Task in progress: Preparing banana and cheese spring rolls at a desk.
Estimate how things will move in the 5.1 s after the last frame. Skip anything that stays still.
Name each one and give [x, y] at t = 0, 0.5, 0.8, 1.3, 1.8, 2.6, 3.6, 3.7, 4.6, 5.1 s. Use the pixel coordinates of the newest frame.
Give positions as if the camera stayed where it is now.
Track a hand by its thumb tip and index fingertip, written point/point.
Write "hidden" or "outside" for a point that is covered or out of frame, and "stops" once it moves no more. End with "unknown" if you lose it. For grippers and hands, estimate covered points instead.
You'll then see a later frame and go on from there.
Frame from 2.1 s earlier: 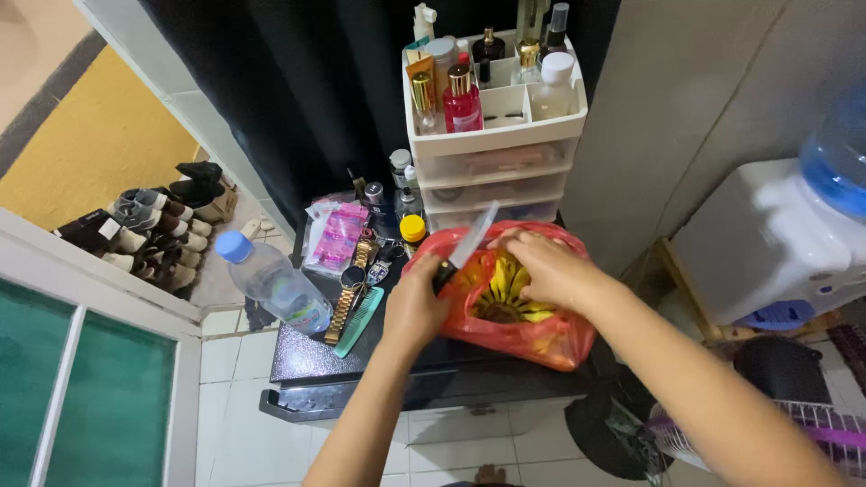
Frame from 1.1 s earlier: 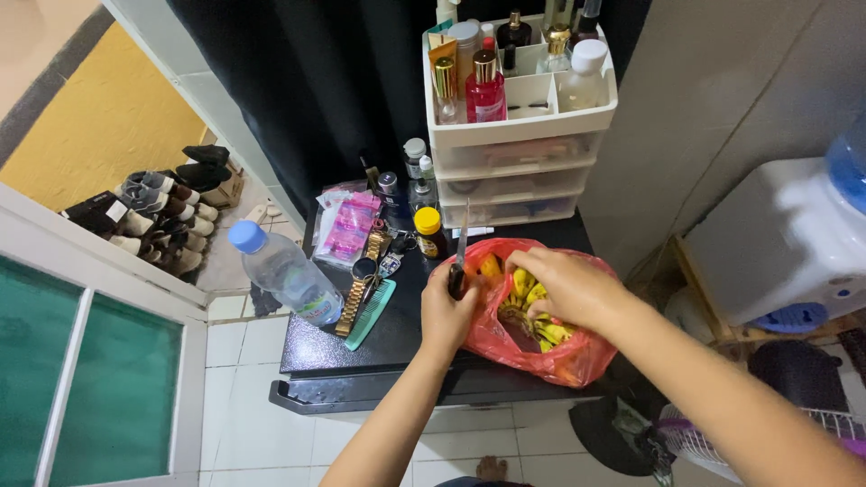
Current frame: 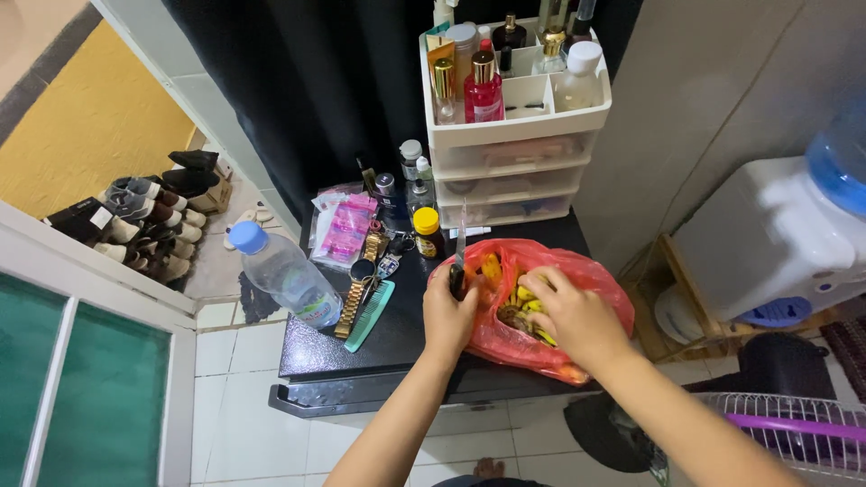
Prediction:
black-handled knife: [459, 257] [458, 255] [457, 255] [434, 279] [452, 293] [496, 319] [508, 259] [504, 271] [451, 288] [433, 275]
red plastic bag of bananas: [539, 308] [536, 305] [532, 306] [521, 292] [521, 292] [521, 292] [521, 292] [521, 292] [539, 298] [518, 291]
small banana: hidden [545, 311] [554, 303] [585, 290] [556, 307] [567, 321] [505, 276] [500, 280] [464, 307] [455, 308]
small banana: hidden [542, 292] [552, 284] [584, 262] [538, 278] [548, 292] [588, 287] [533, 291] hidden hidden
left hand: [478, 280]/[466, 271] [477, 280]/[464, 271] [477, 280]/[462, 266] [472, 276]/[454, 268] [513, 324]/[500, 287] [554, 356]/[544, 325] [511, 292]/[516, 262] [527, 303]/[525, 284] [466, 295]/[457, 298] [451, 298]/[452, 292]
right hand: [528, 318]/[524, 281] [528, 311]/[545, 288] [532, 303]/[564, 278] [601, 277]/[598, 262] [591, 283]/[549, 284] [587, 308]/[547, 305] [578, 303]/[608, 278] [540, 314]/[569, 288] [499, 271]/[487, 250] [502, 273]/[507, 251]

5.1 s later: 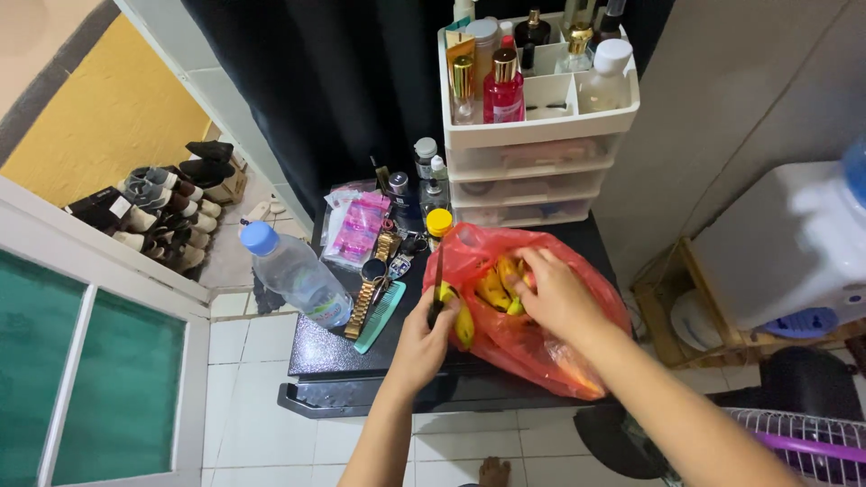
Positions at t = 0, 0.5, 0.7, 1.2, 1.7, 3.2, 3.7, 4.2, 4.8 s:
black-handled knife: [437, 281] [441, 279] [451, 279] [457, 281] [472, 279] [463, 308] [466, 301] [468, 332] [630, 459]
red plastic bag of bananas: [525, 308] [517, 305] [528, 307] [551, 301] [539, 309] [543, 309] [535, 315] stops
small banana: [459, 317] [462, 315] [470, 314] [478, 313] [489, 310] [484, 319] [488, 321] [477, 346] [639, 480]
small banana: hidden hidden hidden [578, 255] [531, 276] hidden hidden [793, 342] outside
small banana: hidden hidden hidden hidden hidden [517, 301] [561, 275] [713, 311] outside
left hand: [454, 307]/[456, 299] [459, 307]/[460, 301] [468, 306]/[468, 302] [474, 303]/[475, 298] [488, 303]/[485, 299] [487, 311]/[482, 310] [485, 308]/[484, 304] [478, 357]/[463, 333] [499, 433]/[498, 392]
right hand: [510, 281]/[515, 258] [524, 307]/[506, 259] [532, 299]/[521, 284] [575, 265]/[574, 238] [551, 290]/[529, 263] [546, 304]/[552, 284] [560, 290]/[576, 277] [751, 312]/[698, 303] outside

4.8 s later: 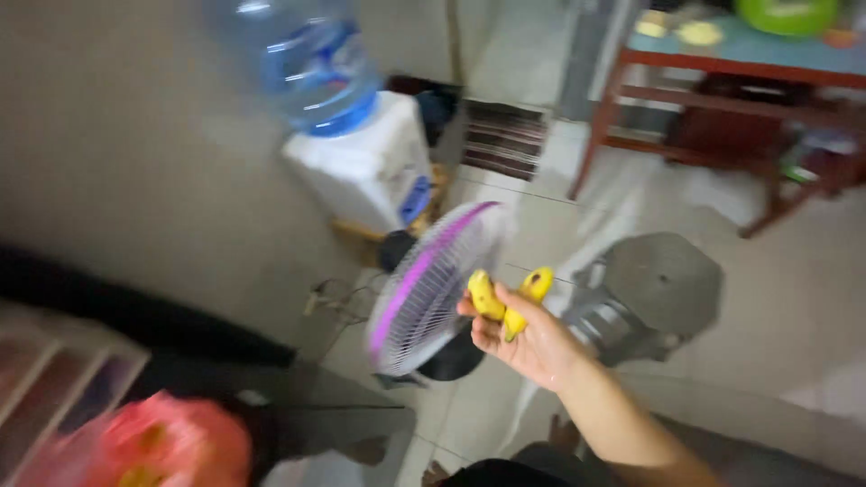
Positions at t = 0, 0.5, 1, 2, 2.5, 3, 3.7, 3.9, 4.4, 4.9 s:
black-handled knife: [365, 361] [500, 341] [575, 294] [649, 305] hidden hidden outside [833, 225] [816, 225] [828, 202]
small banana: [381, 369] [518, 351] [600, 294] [667, 304] [723, 284] [778, 264] outside [836, 213] [818, 210] [858, 209]
small banana: [528, 300] [710, 384] [763, 430] [786, 324] [839, 308] outside outside outside outside outside
small banana: [484, 295] [669, 374] [714, 396] [753, 308] [815, 288] outside outside outside outside outside
left hand: [279, 439]/[252, 408] [525, 361]/[500, 341] [609, 297]/[598, 286] [671, 299]/[661, 295] unknown
right hand: [508, 288]/[476, 292] [679, 362]/[659, 368] [726, 399]/[707, 390] [759, 302]/[747, 300] unknown

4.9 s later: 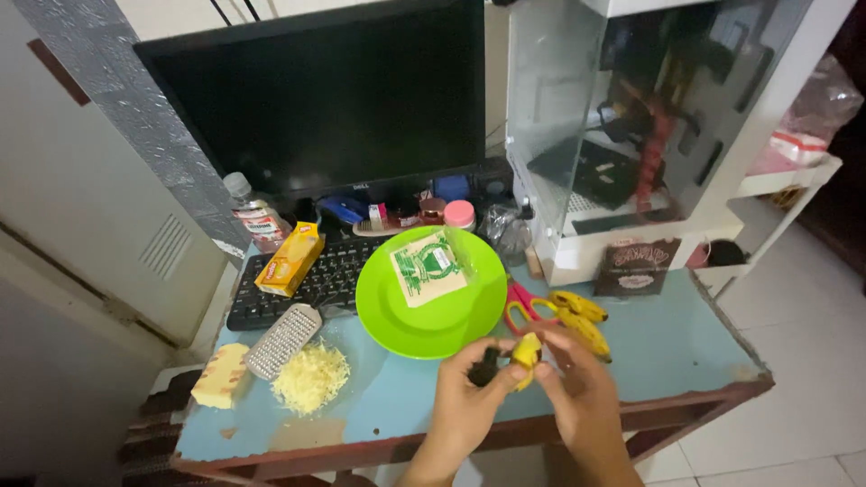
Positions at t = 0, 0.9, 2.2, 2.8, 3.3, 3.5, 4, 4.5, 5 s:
black-handled knife: [487, 365] [505, 372] [496, 381] stops
small banana: [525, 357] [557, 399] [491, 418] [499, 416] [514, 404] [519, 405] [594, 390] [620, 378] [531, 404]
left hand: [522, 369]/[515, 354] [494, 389]/[493, 362] [471, 416]/[467, 401] [477, 405]/[481, 402] [492, 402]/[496, 390] [503, 397]/[505, 390] [500, 380]/[504, 380] [502, 391]/[498, 368] [522, 393]/[523, 374]
right hand: [541, 367]/[549, 333] [555, 412]/[565, 373] [487, 440]/[504, 403] [489, 435]/[514, 406] [507, 421]/[527, 391] [512, 417]/[531, 390] [586, 404]/[603, 374] [637, 390]/[629, 362] [548, 411]/[551, 382]

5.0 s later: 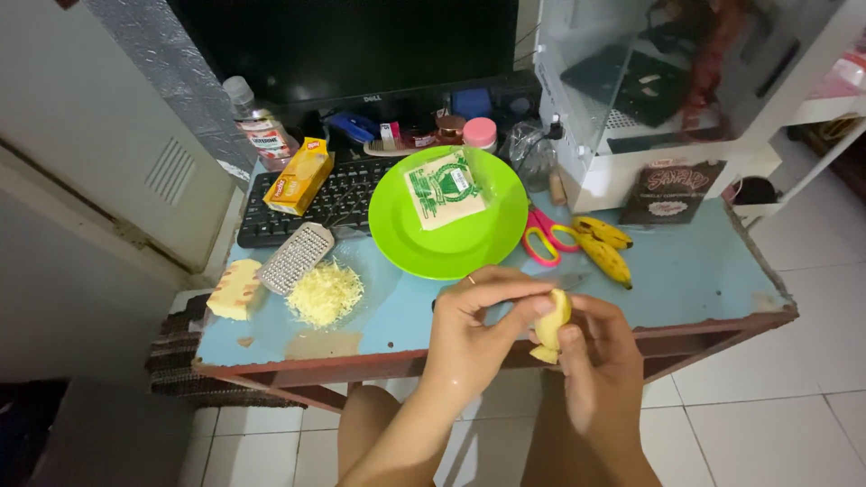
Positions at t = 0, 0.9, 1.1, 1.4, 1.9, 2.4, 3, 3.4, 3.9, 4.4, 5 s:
small banana: [552, 319] [544, 315] [548, 309] [566, 301] [580, 287] [584, 280] [487, 281] [477, 282] [477, 290] [476, 296] [478, 303]
left hand: [546, 306]/[549, 287] [521, 291]/[530, 291] [530, 298]/[534, 292] [511, 288]/[521, 288] [466, 290]/[479, 294] [467, 298]/[478, 297] [503, 295]/[482, 260] [488, 293]/[470, 255] [480, 303]/[471, 257] [479, 311]/[468, 261] [500, 321]/[486, 277]
right hand: [568, 327]/[572, 301] [571, 315]/[552, 298] [558, 317]/[560, 293] [579, 304]/[562, 279] [615, 288]/[581, 270] [619, 280]/[586, 261] [519, 312]/[519, 278] [517, 322]/[519, 297] [535, 325]/[519, 309] [529, 314]/[510, 300] [510, 291]/[502, 279]

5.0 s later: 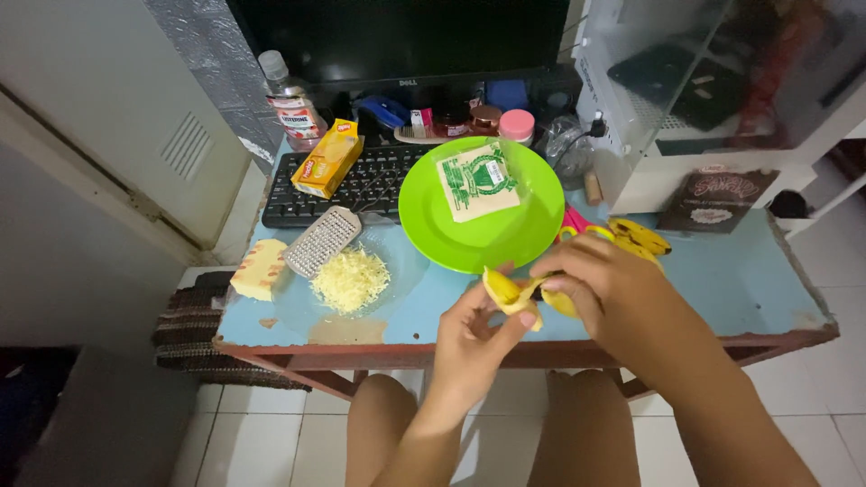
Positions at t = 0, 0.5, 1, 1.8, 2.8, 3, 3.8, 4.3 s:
black-handled knife: [537, 288] [537, 288] [537, 288] [537, 288] hidden hidden [486, 340] [627, 321]
small banana: [510, 298] [514, 341] [461, 333] [387, 319] [451, 337] [462, 336] [453, 317] [461, 349]
banana peel: [555, 295] [675, 241] [697, 270] stops
green plastic plate: [482, 206] [482, 206] [482, 206] [480, 218] [488, 267] stops
packet of spring roll wrappers: [479, 183] [479, 183] [479, 183] [475, 194] [479, 240] [487, 241] stops
left hand: [530, 317]/[516, 272] [531, 365]/[526, 321] [475, 349]/[465, 307] [397, 332]/[385, 295] [454, 348]/[456, 317] [466, 347]/[466, 311] [459, 327]/[465, 304] [469, 366]/[469, 338]
right hand: [548, 288]/[540, 275] [723, 230]/[714, 210] [638, 251]/[632, 230] [548, 272]/[544, 257] [566, 317]/[567, 312] [558, 317]/[604, 294] [493, 355]/[494, 324] [600, 359]/[562, 341]

